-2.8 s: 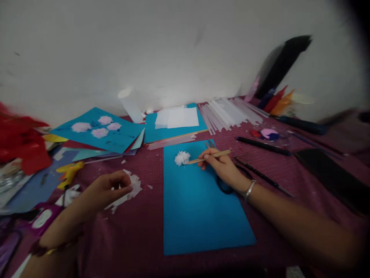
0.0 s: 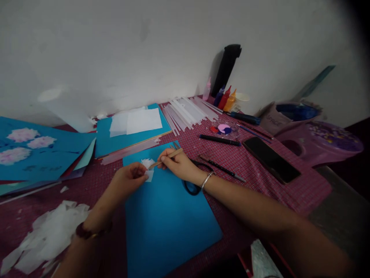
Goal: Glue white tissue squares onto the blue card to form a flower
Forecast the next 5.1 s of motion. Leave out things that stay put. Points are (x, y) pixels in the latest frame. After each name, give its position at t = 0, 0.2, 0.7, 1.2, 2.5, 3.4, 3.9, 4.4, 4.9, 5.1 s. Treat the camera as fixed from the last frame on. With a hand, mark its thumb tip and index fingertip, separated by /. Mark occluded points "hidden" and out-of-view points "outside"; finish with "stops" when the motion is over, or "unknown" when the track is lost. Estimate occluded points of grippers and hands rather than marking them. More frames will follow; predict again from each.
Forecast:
wooden stick tool: (165, 158) (167, 157) (170, 158) (165, 159) (166, 159) (166, 159) (166, 158) (169, 161) (163, 167) (160, 168)
white tissue square: (149, 176) (148, 170) (135, 178) (150, 179) (152, 179) (151, 178) (150, 174) (148, 173) (149, 170) (147, 169)
left hand: (148, 175)/(145, 175) (149, 172)/(145, 170) (132, 175)/(132, 174) (143, 176)/(143, 175) (147, 187)/(147, 193) (147, 184)/(147, 185) (148, 173)/(144, 176) (148, 170)/(144, 172) (133, 159)/(136, 159) (134, 162)/(137, 160)
right hand: (161, 157)/(160, 162) (162, 156)/(162, 160) (166, 157)/(164, 161) (160, 158)/(159, 164) (161, 159)/(159, 163) (160, 159)/(158, 163) (161, 159)/(159, 162) (164, 160)/(163, 164) (160, 168)/(155, 172) (159, 171)/(154, 174)

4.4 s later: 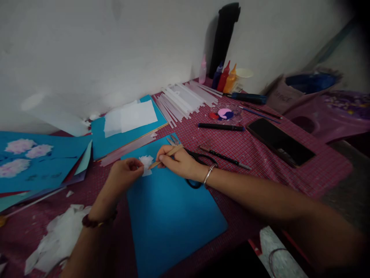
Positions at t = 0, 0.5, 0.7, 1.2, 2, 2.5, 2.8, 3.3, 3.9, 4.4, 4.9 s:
wooden stick tool: (166, 157) (160, 165) (157, 166) (167, 158) (164, 160) (164, 161) (162, 163) (159, 165) (159, 160) (161, 159) (162, 162)
white tissue square: hidden hidden hidden hidden hidden hidden (76, 206) (123, 183) (130, 179) (145, 177) (145, 173)
left hand: (146, 168)/(143, 170) (129, 159)/(134, 157) (132, 161)/(136, 159) (51, 193)/(56, 190) (54, 218)/(55, 220) (56, 213)/(55, 218) (74, 200)/(73, 204) (126, 175)/(122, 180) (131, 182)/(132, 175) (143, 174)/(144, 175) (144, 169)/(143, 170)
right hand: (161, 157)/(159, 161) (157, 166)/(152, 170) (156, 169)/(152, 173) (159, 157)/(161, 163) (157, 161)/(159, 167) (157, 161)/(159, 167) (156, 164)/(158, 169) (155, 166)/(154, 173) (156, 162)/(152, 167) (156, 161)/(153, 166) (156, 163)/(156, 169)

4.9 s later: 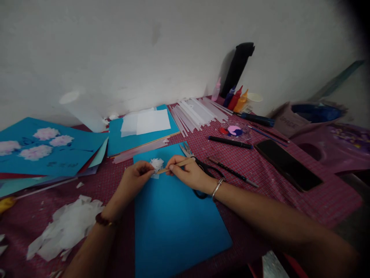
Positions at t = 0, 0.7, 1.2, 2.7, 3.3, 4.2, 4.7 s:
wooden stick tool: (175, 166) (164, 172) (177, 163) (178, 162) (174, 160) (172, 167) (180, 163)
white tissue square: hidden hidden hidden (144, 171) (158, 178) (157, 170) hidden
left hand: (154, 171)/(153, 171) (147, 165)/(147, 164) (82, 188)/(84, 188) (148, 171)/(146, 172) (157, 177)/(153, 177) (151, 163)/(150, 167) (131, 164)/(129, 165)
right hand: (169, 166)/(168, 172) (167, 176)/(161, 179) (170, 162)/(171, 169) (173, 160)/(173, 166) (171, 159)/(170, 163) (171, 164)/(169, 171) (177, 159)/(175, 165)

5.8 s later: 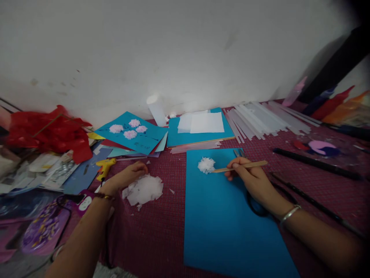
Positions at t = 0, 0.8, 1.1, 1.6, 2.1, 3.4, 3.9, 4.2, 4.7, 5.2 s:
wooden stick tool: (238, 168) (239, 167) (240, 166) (232, 166) (233, 165) (222, 174) (238, 170) (237, 170) (234, 172) (228, 169)
white tissue square: hidden (154, 174) (156, 170) (202, 166) (206, 177) (208, 169) hidden hidden hidden hidden
white tissue square: hidden hidden hidden hidden hidden hidden hidden (127, 191) (173, 159) (192, 166)
left hand: (147, 173)/(148, 175) (155, 171)/(151, 174) (159, 168)/(154, 170) (203, 165)/(199, 166) (206, 174)/(204, 176) (197, 166)/(196, 165) (120, 198)/(122, 198) (122, 195)/(124, 194) (175, 162)/(170, 160) (195, 166)/(194, 167)
right hand: (232, 163)/(230, 170) (232, 164)/(230, 169) (232, 164)/(230, 169) (226, 164)/(225, 169) (227, 162)/(224, 169) (228, 173)/(221, 178) (231, 167)/(227, 171) (230, 167)/(227, 170) (229, 167)/(228, 173) (224, 168)/(220, 174)

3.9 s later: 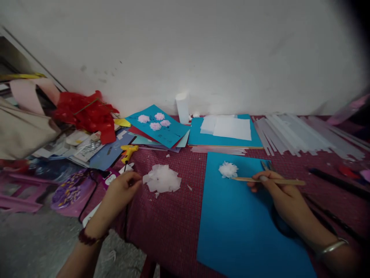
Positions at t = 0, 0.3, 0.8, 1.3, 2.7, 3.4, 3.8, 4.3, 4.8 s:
wooden stick tool: (267, 181) (267, 181) (264, 182) (256, 178) (243, 182) (274, 184) (268, 186) (267, 186) (268, 182)
white tissue square: hidden (148, 177) (201, 156) (215, 167) (233, 172) hidden hidden hidden hidden
white tissue square: hidden hidden hidden hidden hidden hidden (151, 174) (149, 164) (199, 174)
left hand: (142, 182)/(143, 182) (143, 179)/(144, 179) (204, 159)/(197, 156) (218, 168)/(216, 168) (224, 167)/(221, 164) (175, 150)/(172, 152) (147, 177)/(151, 172) (147, 168)/(144, 171) (199, 177)/(189, 176)
right hand: (260, 177)/(253, 179) (259, 176)/(254, 179) (259, 176)/(256, 182) (251, 176)/(245, 181) (245, 189)/(236, 189) (265, 177)/(259, 187) (255, 181)/(254, 192) (255, 181)/(254, 194) (262, 177)/(257, 183)

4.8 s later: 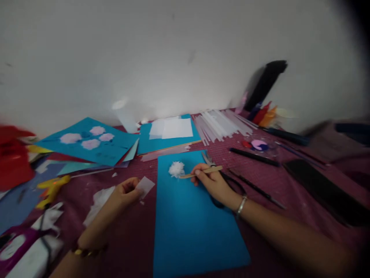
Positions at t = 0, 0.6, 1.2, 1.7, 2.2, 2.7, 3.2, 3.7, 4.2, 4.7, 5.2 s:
wooden stick tool: (201, 172) (198, 169) (197, 165) (202, 171) (194, 174) (190, 177) (202, 172) (201, 176) stops
white tissue square: (145, 186) (165, 169) (181, 181) (180, 176) (180, 172) hidden hidden hidden hidden hidden hidden
left hand: (145, 189)/(135, 193) (166, 170)/(166, 170) (179, 180)/(179, 179) (178, 174)/(176, 173) (176, 169)/(175, 173) (172, 168)/(172, 171) (160, 212)/(161, 219) (86, 219)/(91, 216) (79, 221)/(78, 225) (88, 217)/(93, 213) (100, 205)/(97, 205)
right hand: (196, 170)/(195, 176) (192, 167)/(192, 174) (192, 165)/(191, 169) (196, 170)/(195, 175) (192, 174)/(188, 178) (194, 178)/(190, 183) (196, 170)/(196, 180) (194, 174)/(195, 182) stops

